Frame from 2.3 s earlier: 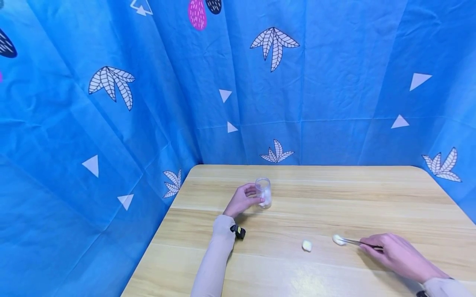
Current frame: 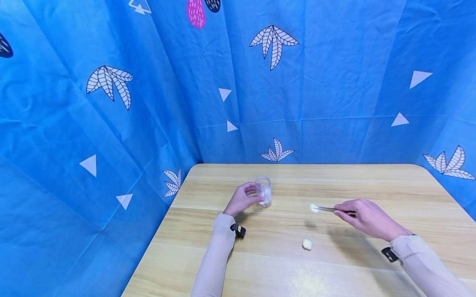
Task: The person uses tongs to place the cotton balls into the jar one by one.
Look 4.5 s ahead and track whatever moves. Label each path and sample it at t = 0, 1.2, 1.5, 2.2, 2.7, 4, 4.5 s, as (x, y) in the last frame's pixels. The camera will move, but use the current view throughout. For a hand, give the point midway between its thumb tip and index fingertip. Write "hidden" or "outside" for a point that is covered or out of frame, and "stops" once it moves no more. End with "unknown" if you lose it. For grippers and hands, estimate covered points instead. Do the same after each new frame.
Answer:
metal tweezers: (335, 210) (315, 191) (309, 187) (294, 178) (284, 177) (278, 181) (282, 182)
white cotton ball: (315, 208) (296, 190) (290, 186) (276, 179) (267, 178) (263, 183) (260, 193)
right hand: (332, 213) (313, 195) (308, 191) (291, 182) (282, 181) (277, 187) (281, 187)

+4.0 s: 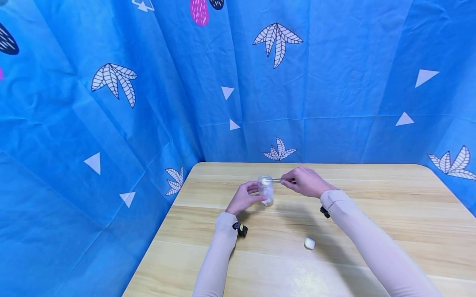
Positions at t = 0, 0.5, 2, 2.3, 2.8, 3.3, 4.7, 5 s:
metal tweezers: (280, 180) (284, 181) (323, 215) (328, 223) (332, 235) (330, 242) stops
white cotton ball: (266, 181) (262, 192) stops
right hand: (279, 186) (283, 186) (322, 218) (326, 227) (330, 237) (329, 246) stops

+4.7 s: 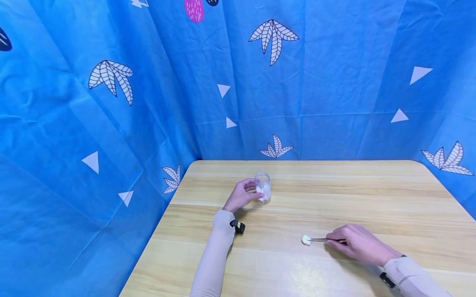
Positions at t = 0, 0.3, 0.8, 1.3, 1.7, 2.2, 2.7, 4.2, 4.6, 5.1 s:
metal tweezers: (326, 240) (327, 237) (329, 228) (329, 218) (327, 211) (318, 198) (308, 189) (283, 176) (279, 176) (279, 177)
white cotton ball: (306, 240) (307, 237) (308, 227) (309, 218) (307, 210) (298, 197) (288, 188) (267, 176) (264, 176) (264, 178)
right hand: (325, 245) (326, 241) (327, 231) (328, 222) (326, 215) (317, 202) (306, 193) (281, 179) (278, 180) (277, 182)

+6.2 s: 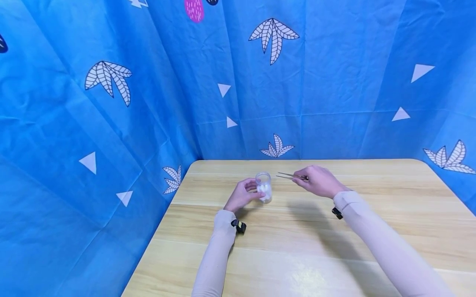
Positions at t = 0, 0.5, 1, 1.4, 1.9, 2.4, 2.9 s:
metal tweezers: (292, 177) (307, 179) (323, 184) (330, 191) (334, 198) stops
right hand: (290, 181) (308, 186) (325, 191) (331, 198) (335, 206) stops

